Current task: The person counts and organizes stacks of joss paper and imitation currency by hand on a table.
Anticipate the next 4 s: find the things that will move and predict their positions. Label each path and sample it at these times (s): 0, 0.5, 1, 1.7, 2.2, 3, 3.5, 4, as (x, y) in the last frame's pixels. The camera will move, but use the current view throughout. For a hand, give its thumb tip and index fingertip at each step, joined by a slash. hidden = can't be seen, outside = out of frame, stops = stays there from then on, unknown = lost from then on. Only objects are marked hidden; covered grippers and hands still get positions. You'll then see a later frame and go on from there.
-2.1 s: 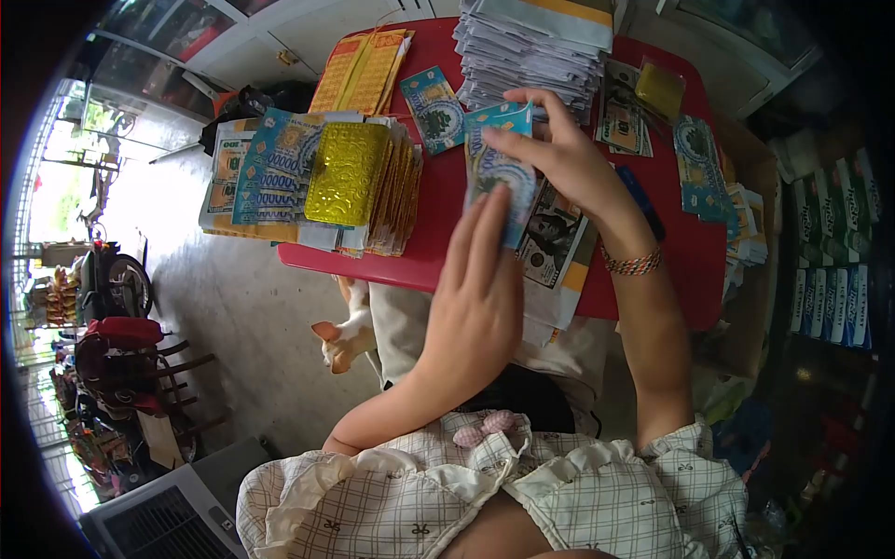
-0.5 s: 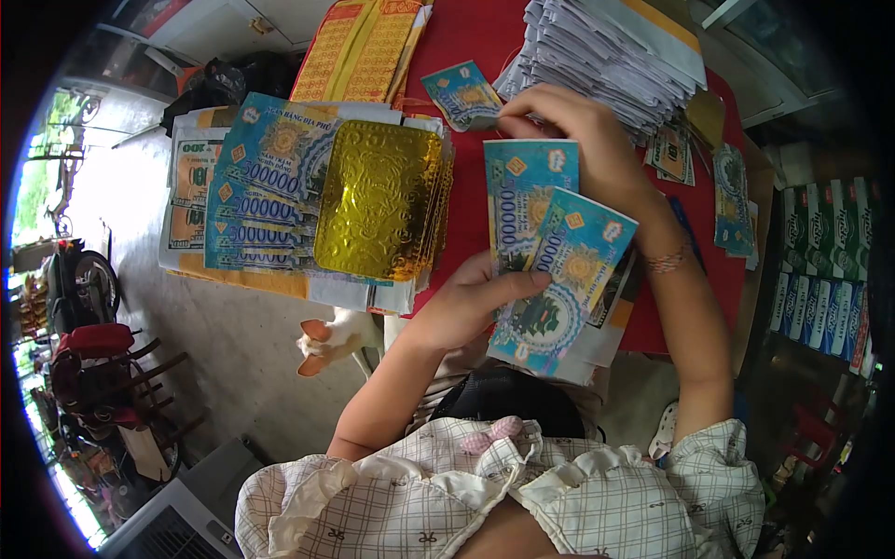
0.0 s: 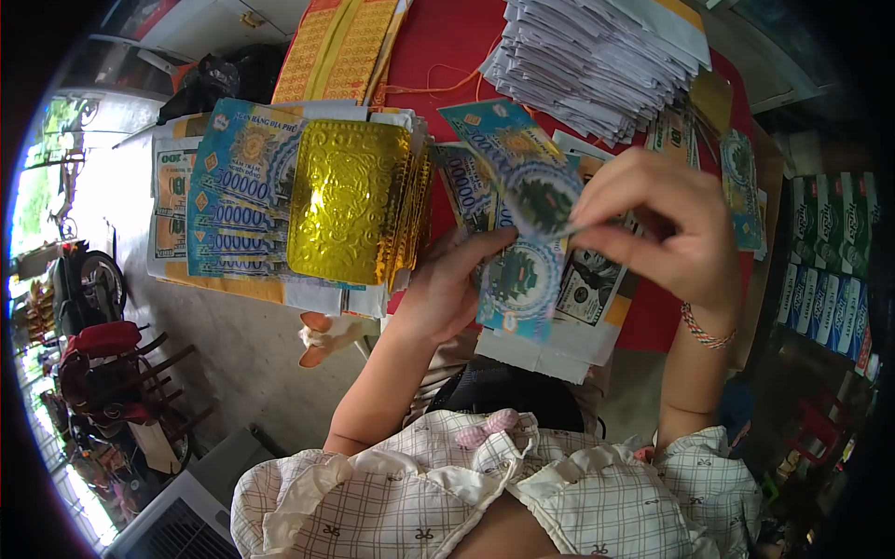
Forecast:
bunch of blue imitation banknotes: (515, 266) (505, 245) (509, 235) (515, 242) (519, 244) (530, 244) (567, 261) (554, 259)
single blue imitation banknote: (520, 165) (553, 207) (560, 253) (585, 277) (603, 299) (640, 268) (780, 189) (768, 47)
left hand: (504, 235)/(535, 216) (481, 203)/(527, 206) (532, 236)/(542, 218) (540, 258)/(535, 216) (542, 261)/(537, 219) (546, 269)/(540, 224) (548, 289)/(543, 236) (550, 287)/(549, 229)
right hand: (585, 232)/(598, 217) (549, 295)/(571, 275) (587, 189)/(600, 151) (600, 219)/(586, 144) (620, 241)/(601, 155) (660, 218)/(645, 130) (821, 183)/(818, 165) (769, 58)/(736, 16)

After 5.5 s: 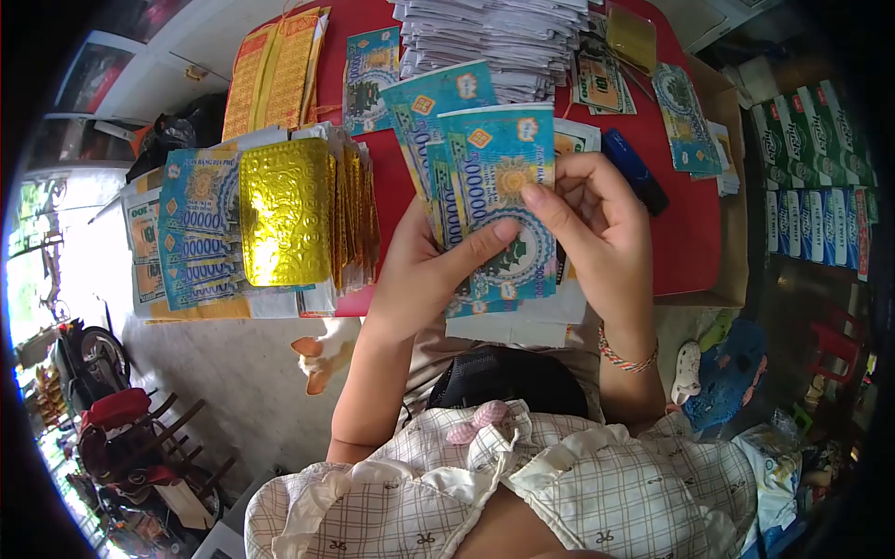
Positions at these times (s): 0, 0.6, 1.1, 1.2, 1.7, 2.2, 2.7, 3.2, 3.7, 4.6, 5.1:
bunch of blue imitation banknotes: (487, 196) (461, 177) (410, 160) (411, 161) (405, 146) (396, 151) (389, 165) (396, 138) (420, 149) (490, 172) (525, 193)
left hand: (505, 222)/(495, 179) (459, 168)/(458, 70) (425, 156)/(406, 65) (428, 149)/(410, 65) (443, 127)/(506, 97) (464, 132)/(455, 70) (430, 197)/(438, 37) (521, 183)/(459, 53) (553, 190)/(516, 102) (439, 174)/(409, 129) (482, 175)/(464, 146)
right hand: (529, 193)/(540, 190) (526, 242)/(542, 174) (597, 209)/(534, 157) (563, 215)/(533, 151) (559, 208)/(513, 163) (553, 215)/(506, 174) (584, 191)/(523, 157) (605, 172)/(522, 134) (630, 172)/(572, 121) (590, 214)/(585, 195) (623, 203)/(613, 181)

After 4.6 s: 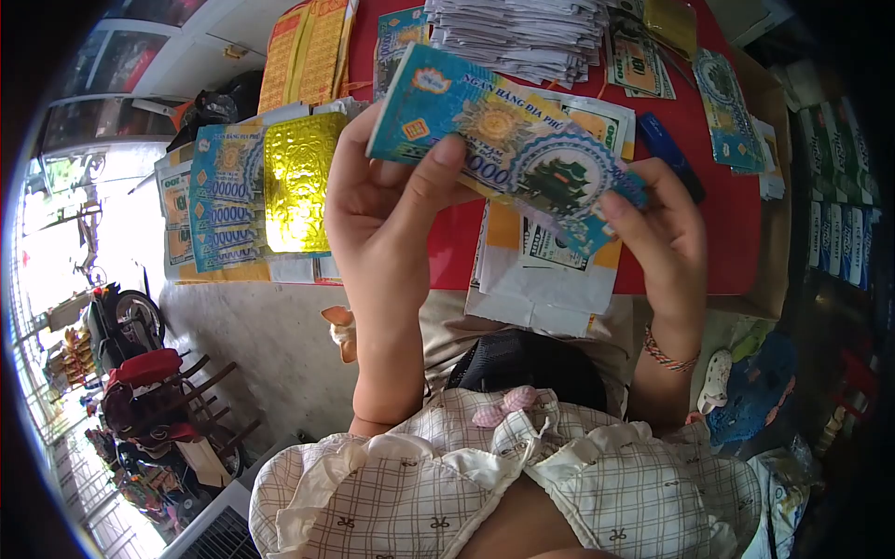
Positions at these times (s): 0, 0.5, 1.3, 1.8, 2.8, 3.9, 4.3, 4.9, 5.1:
bunch of blue imitation banknotes: (503, 147) (543, 170) (550, 169) (554, 176) (558, 165) (553, 184) (556, 181) (567, 178) (577, 178)
left hand: (446, 146)/(420, 103) (493, 149)/(479, 120) (504, 152)/(485, 122) (491, 144)/(484, 155) (479, 154)/(465, 146) (479, 125)/(462, 157) (488, 127)/(465, 147) (506, 171)/(473, 130) (517, 207)/(482, 138)
right hand: (613, 197)/(610, 177) (650, 188)/(642, 164) (638, 183)/(637, 171) (643, 181)/(641, 173) (649, 174)/(642, 169) (644, 181)/(633, 165) (649, 176)/(634, 150) (664, 176)/(649, 152) (670, 178)/(656, 157)

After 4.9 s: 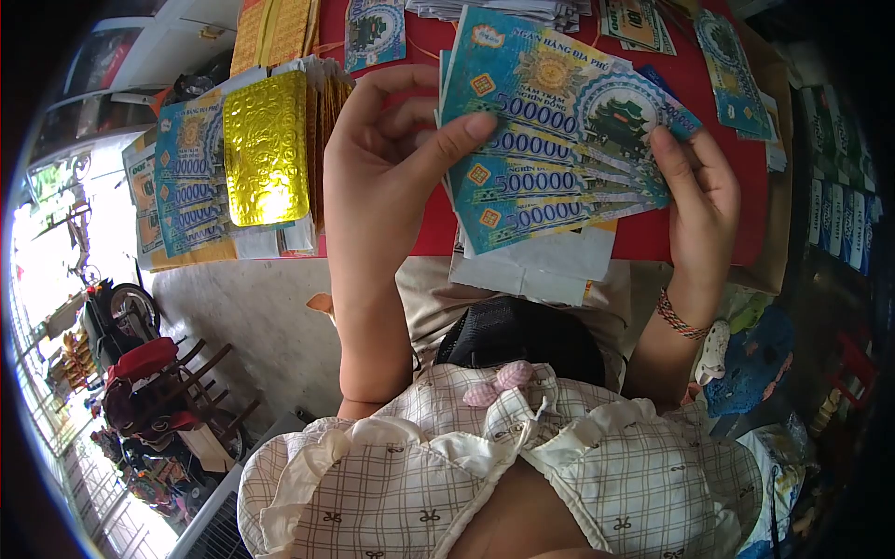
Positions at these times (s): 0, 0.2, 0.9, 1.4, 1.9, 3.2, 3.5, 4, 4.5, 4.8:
bunch of blue imitation banknotes: (557, 130) (568, 130) (557, 132) (556, 125) (561, 130) (566, 145) (587, 81) (523, 91) (248, 178) (294, 116)
left hand: (484, 121)/(446, 80) (498, 162)/(457, 88) (484, 161)/(447, 86) (479, 170)/(437, 77) (484, 147)/(446, 85) (503, 115)/(494, 106) (421, 98)/(394, 60) (579, 183)/(554, 137) (310, 204)/(309, 147) (321, 170)/(321, 110)
right hand: (668, 131)/(649, 105) (675, 134)/(658, 112) (665, 139)/(649, 109) (664, 139)/(650, 105) (667, 137)/(654, 108) (662, 187)/(660, 164) (678, 163)/(671, 140) (633, 198)/(640, 166) (722, 75)/(723, 39) (652, 170)/(607, 112)

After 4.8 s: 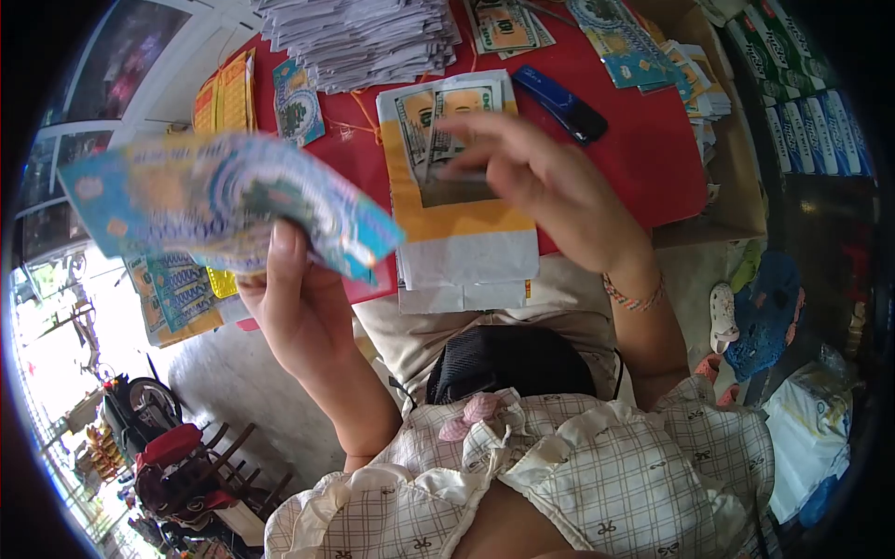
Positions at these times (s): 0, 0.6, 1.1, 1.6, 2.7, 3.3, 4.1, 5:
bunch of blue imitation banknotes: (231, 207) (466, 165) (456, 184) (447, 186) (448, 195) (451, 202) (449, 202) (459, 199)
white and orange joss paper with imitation dollar bills: (459, 193) (459, 193) (459, 193) (461, 287) (466, 289) (460, 243) (456, 237) (444, 188)
left hand: (254, 241)/(249, 198) (467, 204)/(462, 178) (452, 226)/(446, 196) (449, 223)/(442, 192) (453, 233)/(447, 200) (456, 249)/(447, 210) (465, 240)/(450, 209) (461, 251)/(442, 218)
right hand: (492, 157)/(464, 124) (533, 329)/(526, 325) (521, 310)/(501, 283) (517, 297)/(523, 259) (526, 287)/(538, 236) (529, 286)/(536, 269) (503, 288)/(466, 309) (480, 275)/(466, 268)

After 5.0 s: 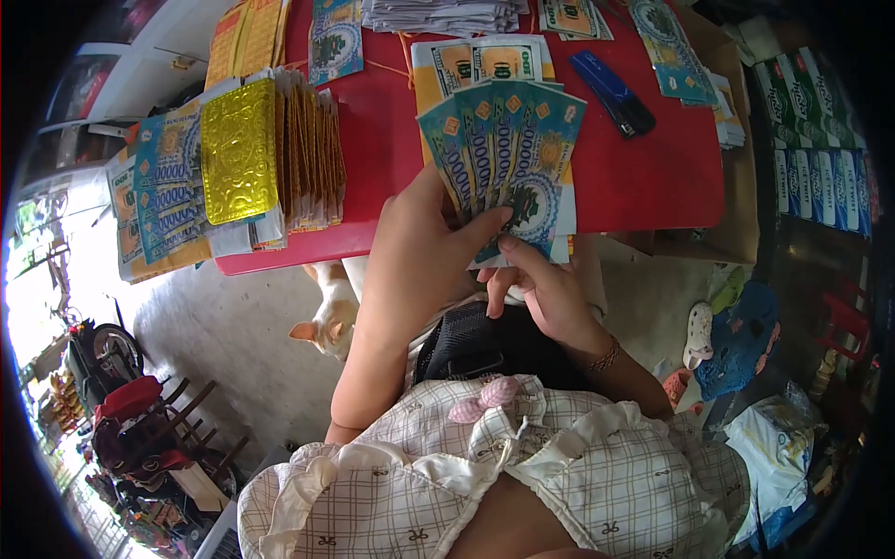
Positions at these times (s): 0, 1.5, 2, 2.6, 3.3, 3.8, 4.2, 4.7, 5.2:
bunch of blue imitation banknotes: (503, 161) (520, 177) (521, 178) (508, 172) (514, 178) (503, 156) (510, 159) (516, 170) (526, 146)
white and orange joss paper with imitation dollar bills: (492, 147) (492, 134) (490, 135) (492, 136) (491, 138) (496, 130) (507, 136) (489, 144) (494, 125)
left hand: (500, 214)/(484, 176) (448, 159)/(495, 128) (532, 184)/(517, 117) (497, 152)/(509, 130) (455, 157)/(503, 93) (536, 208)/(567, 156) (533, 233)/(576, 193) (528, 231)/(559, 171) (529, 214)/(552, 149)
right hand: (510, 243)/(493, 234) (509, 237)/(489, 244) (511, 236)/(492, 235) (508, 238)/(489, 240) (504, 241)/(489, 224) (509, 244)/(492, 252) (550, 236)/(537, 239) (561, 243)/(555, 234) (595, 257)/(612, 269)

